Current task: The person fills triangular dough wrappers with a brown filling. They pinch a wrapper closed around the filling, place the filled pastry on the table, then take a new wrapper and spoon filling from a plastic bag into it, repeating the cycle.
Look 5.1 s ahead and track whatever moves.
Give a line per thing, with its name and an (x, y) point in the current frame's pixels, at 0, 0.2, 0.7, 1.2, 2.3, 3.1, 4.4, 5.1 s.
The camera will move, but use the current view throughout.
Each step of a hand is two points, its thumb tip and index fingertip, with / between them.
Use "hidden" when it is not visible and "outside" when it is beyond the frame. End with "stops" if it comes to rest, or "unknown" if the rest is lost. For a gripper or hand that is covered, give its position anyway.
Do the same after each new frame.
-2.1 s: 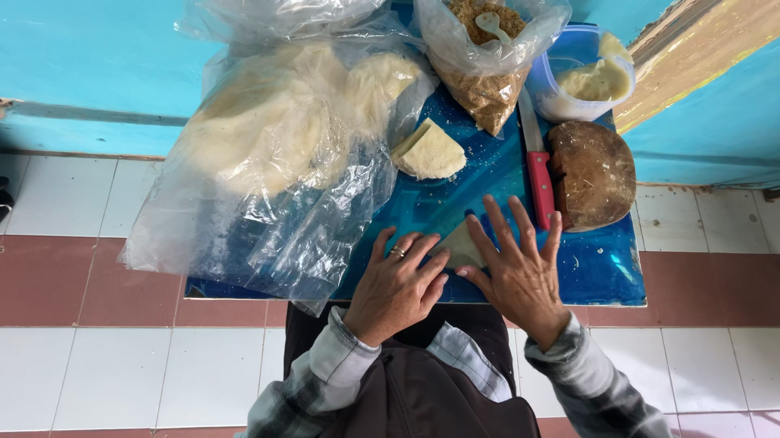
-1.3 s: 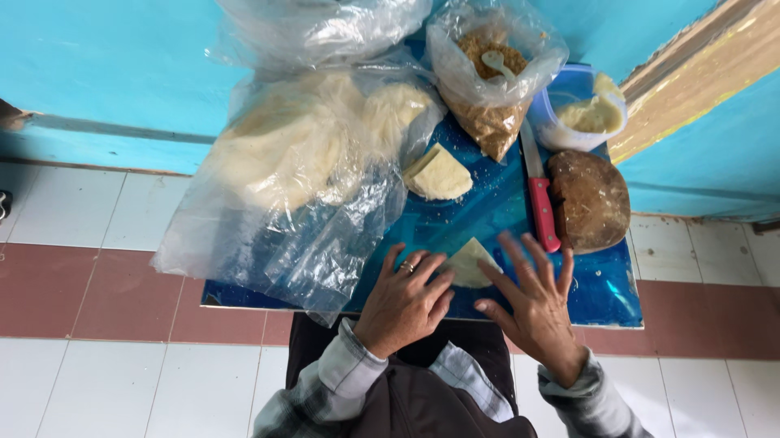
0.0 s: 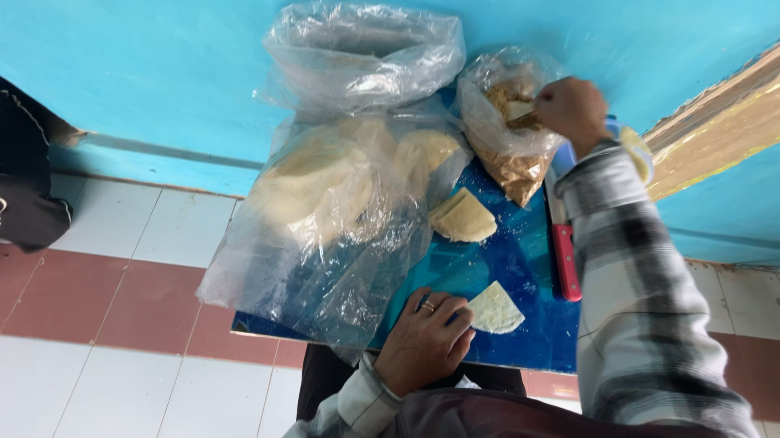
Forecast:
small white plastic spoon: (525, 108) (545, 103) (563, 179) (500, 303) (510, 303) (525, 107) (530, 114) (530, 114)
left hand: (470, 335)/(469, 320) (464, 325)/(463, 311) (455, 310)/(453, 298) (456, 305)/(449, 290) (455, 314)/(448, 300) (462, 308)/(454, 305) (478, 321)/(484, 305) (474, 332)/(485, 315)
right hand: (539, 102)/(537, 100) (566, 101)/(566, 99) (586, 187)/(576, 188) (519, 307)/(520, 299) (533, 311)/(534, 302) (534, 104)/(544, 86) (511, 320)/(522, 310) (501, 335)/(508, 311)

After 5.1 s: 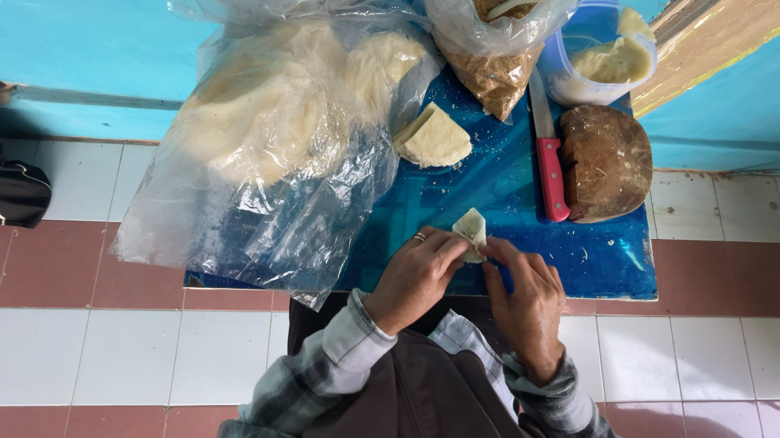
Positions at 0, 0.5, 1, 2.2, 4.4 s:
triangular dough wrapper: (470, 235) (471, 223) (471, 222) (472, 218) hidden
left hand: (459, 263)/(468, 245) (458, 237)/(463, 230) (459, 230)/(454, 222) (455, 232)/(463, 226) (431, 199)/(443, 192)
right hand: (486, 263)/(492, 239) (471, 245)/(470, 233) (472, 249)/(471, 238) (474, 233)/(477, 229) outside

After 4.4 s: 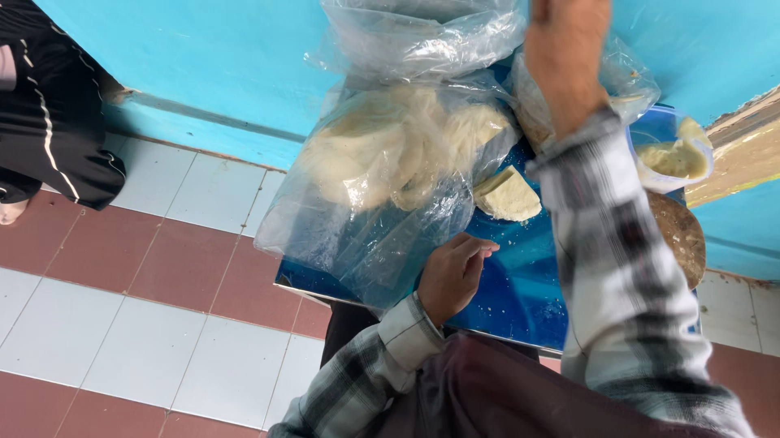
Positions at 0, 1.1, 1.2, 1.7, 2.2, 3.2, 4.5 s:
triangular dough wrapper: hidden (536, 175) (562, 175) (522, 286) (519, 292) stops
left hand: (482, 249)/(494, 245) (478, 241)/(487, 212) (478, 240)/(487, 217) (475, 309)/(492, 295) (471, 305)/(482, 287) (473, 306)/(482, 288) (478, 307)/(486, 288)
right hand: (552, 15)/(548, 14) (552, 161)/(546, 159) (577, 168)/(571, 167) (526, 316)/(519, 293) (629, 198)/(641, 173) (506, 309)/(508, 274) (602, 110)/(598, 95)

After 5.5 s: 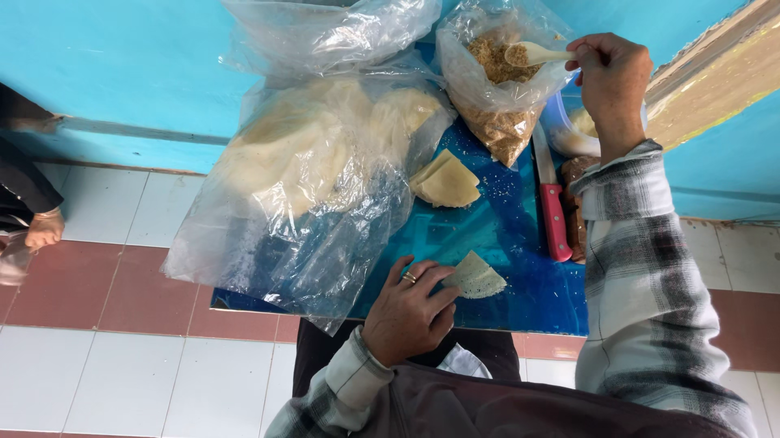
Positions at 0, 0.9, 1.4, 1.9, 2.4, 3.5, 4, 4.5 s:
small white plastic spoon: (539, 55) (539, 173) (491, 270) (491, 271) (490, 272) (510, 74) stops
left hand: (451, 308)/(456, 294) (440, 285)/(438, 273) (439, 279)/(433, 276) (442, 279)/(434, 278) (444, 283)/(437, 279) (455, 282)/(449, 278) (446, 282)/(441, 281) (462, 295)/(460, 268)
right hand: (587, 49)/(573, 46) (590, 181)/(581, 178) (540, 279)/(524, 269) (534, 286)/(524, 279) (535, 290)/(524, 279) (532, 106)/(529, 85) (494, 283)/(503, 280) (478, 294)/(492, 273)

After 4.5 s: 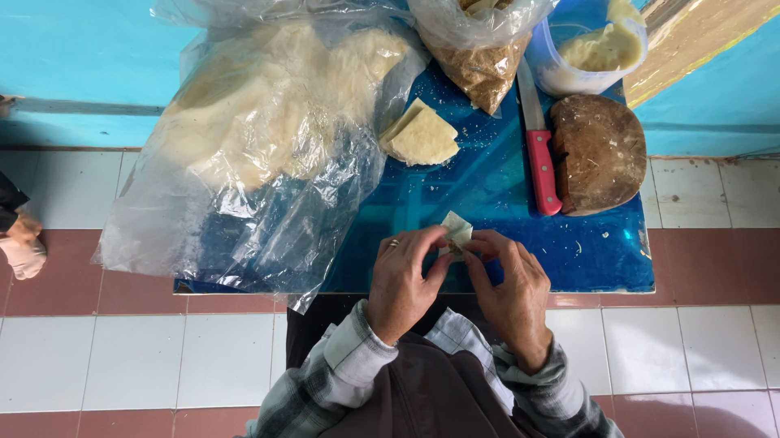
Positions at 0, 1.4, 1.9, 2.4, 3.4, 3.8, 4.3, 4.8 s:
triangular dough wrapper: (455, 235) (448, 226) (451, 231) (451, 230) (453, 223) (455, 224) (455, 227) (442, 210)
left hand: (450, 257)/(445, 230) (442, 239)/(443, 213) (445, 246)/(442, 242) (448, 246)/(443, 235) (443, 230)/(443, 230) (448, 232)/(449, 225) (450, 233)/(448, 221) (433, 206)/(437, 196)
right hand: (467, 255)/(480, 232) (454, 247)/(454, 236) (456, 238)/(461, 219) (455, 236)/(453, 225) (459, 238)/(462, 227) (462, 227)/(467, 215) (463, 228)/(465, 218) (447, 238)/(453, 198)

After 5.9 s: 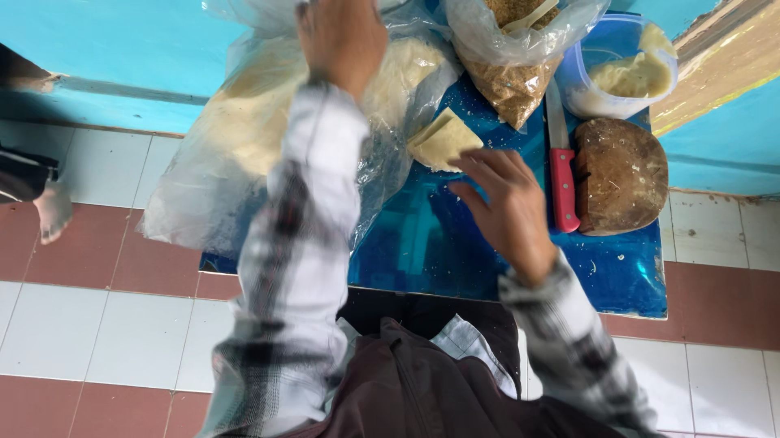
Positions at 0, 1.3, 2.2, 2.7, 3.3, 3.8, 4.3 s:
small white plastic spoon: (535, 15) (535, 15) (535, 15) (535, 15) (528, 29) (542, 19) (530, 24)
triangular dough wrapper: hidden (453, 136) (466, 234) (473, 245) stops
left hand: (370, 18)/(369, 2) (446, 182)/(446, 159) (430, 196)/(441, 175) (443, 270)/(454, 252) stops
right hand: (456, 189)/(459, 164) (463, 138)/(465, 135) (480, 262)/(469, 239) (619, 63)/(612, 50) (554, 11)/(549, 11) (588, 3)/(584, 4) (556, 5)/(551, 8)

